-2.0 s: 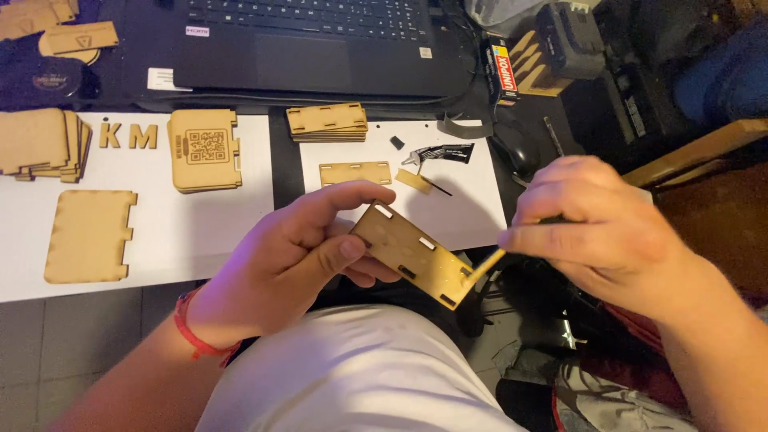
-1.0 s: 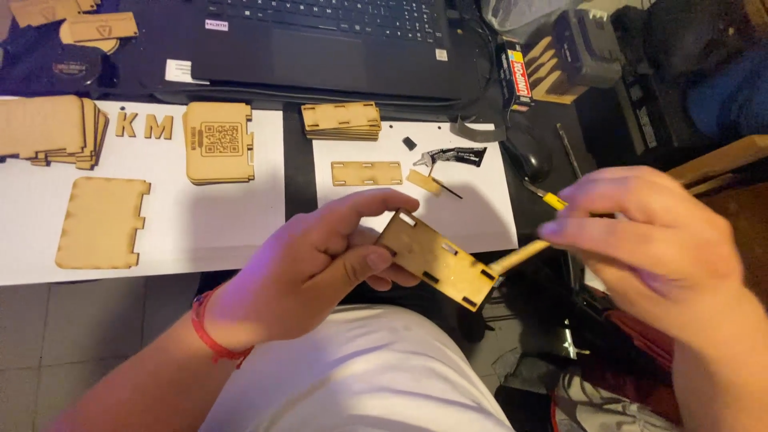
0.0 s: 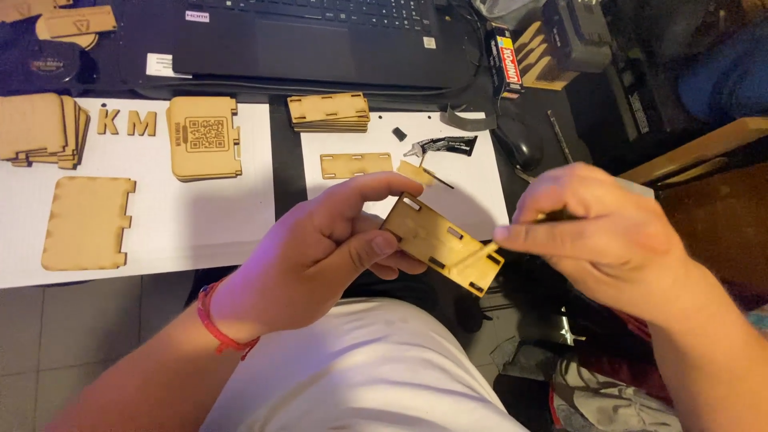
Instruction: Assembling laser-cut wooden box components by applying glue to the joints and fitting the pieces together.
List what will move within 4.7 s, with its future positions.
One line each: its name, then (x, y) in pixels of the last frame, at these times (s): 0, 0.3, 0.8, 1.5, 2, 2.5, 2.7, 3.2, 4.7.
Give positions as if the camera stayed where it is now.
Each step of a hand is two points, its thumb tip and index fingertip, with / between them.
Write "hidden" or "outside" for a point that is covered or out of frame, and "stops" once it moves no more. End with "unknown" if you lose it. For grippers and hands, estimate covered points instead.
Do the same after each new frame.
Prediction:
slotted rectangular wooden panel: (442, 245) (444, 248) (432, 240) (427, 240) (423, 234) (420, 229) (424, 232) (427, 237) (434, 243)
thin wooden glue spreader: (474, 257) (485, 259) (516, 267) (504, 253) (502, 244) (496, 250) (497, 260) (513, 249) (521, 269)
left hand: (389, 235)/(416, 192) (387, 235)/(415, 193) (373, 235)/(391, 192) (370, 239)/(385, 195) (368, 243)/(378, 199) (368, 245)/(374, 201) (371, 245)/(379, 202) (373, 249)/(383, 209) (375, 240)/(394, 192)
right hand: (527, 238)/(499, 235) (543, 238)/(512, 237) (559, 248)/(541, 250) (535, 249)/(522, 248) (526, 255)/(520, 249) (523, 264)/(519, 255) (541, 266)/(526, 256) (566, 253)/(545, 245) (576, 251)/(544, 248)

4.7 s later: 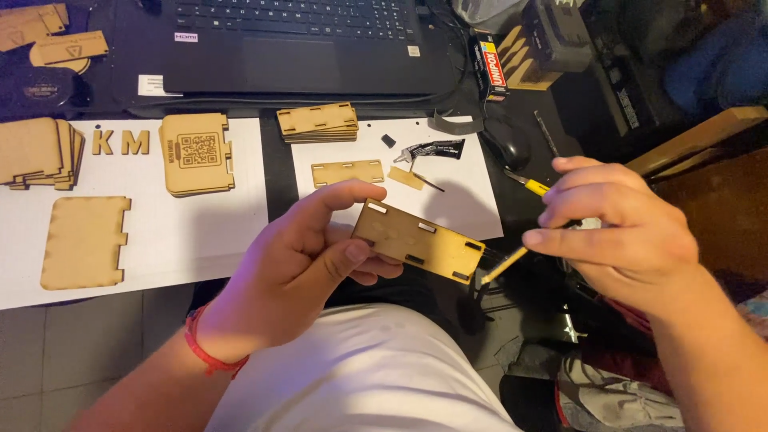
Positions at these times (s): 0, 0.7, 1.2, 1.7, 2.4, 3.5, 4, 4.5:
slotted rectangular wooden panel: (419, 242) (424, 226) (431, 220) (433, 216) (437, 220) stops
thin wooden glue spreader: (505, 264) (526, 242) (445, 238) (448, 233) (447, 228) (420, 240) (429, 251) (473, 222)
left hand: (361, 242)/(378, 195) (378, 269)/(374, 219) (411, 282)/(390, 230) (408, 276)/(389, 230) (410, 275)/(392, 225) (401, 274)/(387, 227) (396, 274)/(383, 227) (394, 276)/(378, 228)
right hand: (556, 243)/(527, 243) (532, 267)/(523, 245) (465, 264)/(462, 246) (465, 262)/(459, 248) (469, 257)/(458, 244) (447, 269)/(441, 254) (468, 276)/(451, 262) (491, 255)/(484, 246)

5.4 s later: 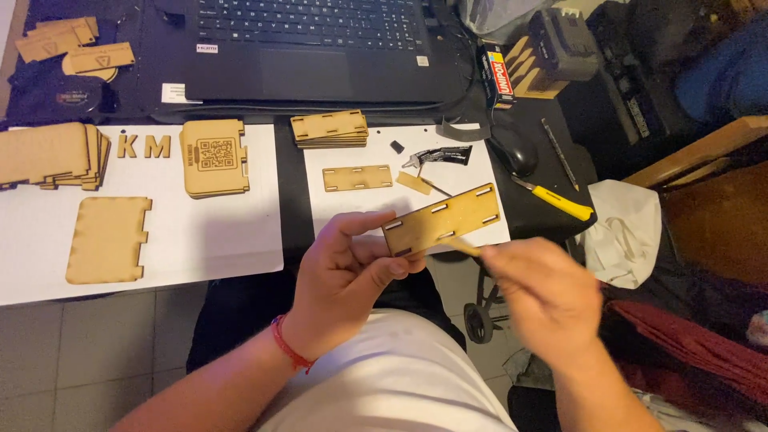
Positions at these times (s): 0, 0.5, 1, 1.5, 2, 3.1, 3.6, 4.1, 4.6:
slotted rectangular wooden panel: (442, 221) (444, 224) (442, 219) (443, 220) (449, 220) (442, 232) (441, 249) (442, 238) (411, 240)
thin wooden glue spreader: (462, 247) (458, 228) (439, 251) (443, 242) (462, 234) (527, 248) (514, 238) (505, 240) (481, 240)
left hand: (399, 267)/(390, 222) (407, 268)/(400, 229) (408, 265)/(399, 226) (417, 269)/(402, 231) (418, 271)/(403, 233) (405, 260)/(401, 215) (396, 246)/(417, 203) (397, 232)/(416, 189) (364, 201)/(404, 191)
right hand: (504, 262)/(489, 254) (478, 260)/(474, 243) (476, 271)/(460, 260) (472, 267)/(459, 256) (482, 263)/(475, 256) (545, 269)/(534, 265) (478, 309)/(500, 230) (455, 292)/(484, 234) (487, 278)/(465, 239)

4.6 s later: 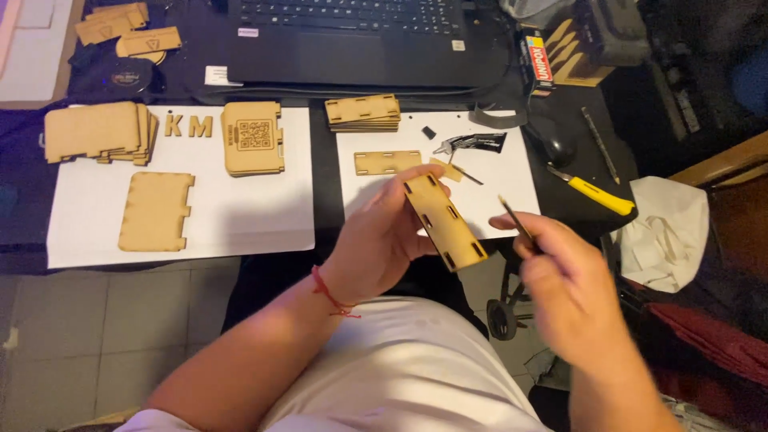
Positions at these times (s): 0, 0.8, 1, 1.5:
slotted rectangular wooden panel: (444, 221) (448, 248) (448, 247) (436, 248)
thin wooden glue spreader: (517, 223) (458, 228) (462, 215) (468, 196)
left hand: (399, 180)/(439, 172) (412, 207)/(457, 208) (411, 216)/(459, 206) (421, 230)/(445, 206)
right hand: (523, 261)/(500, 222) (489, 237)/(477, 220) (495, 224)/(481, 210) (497, 208)/(478, 196)

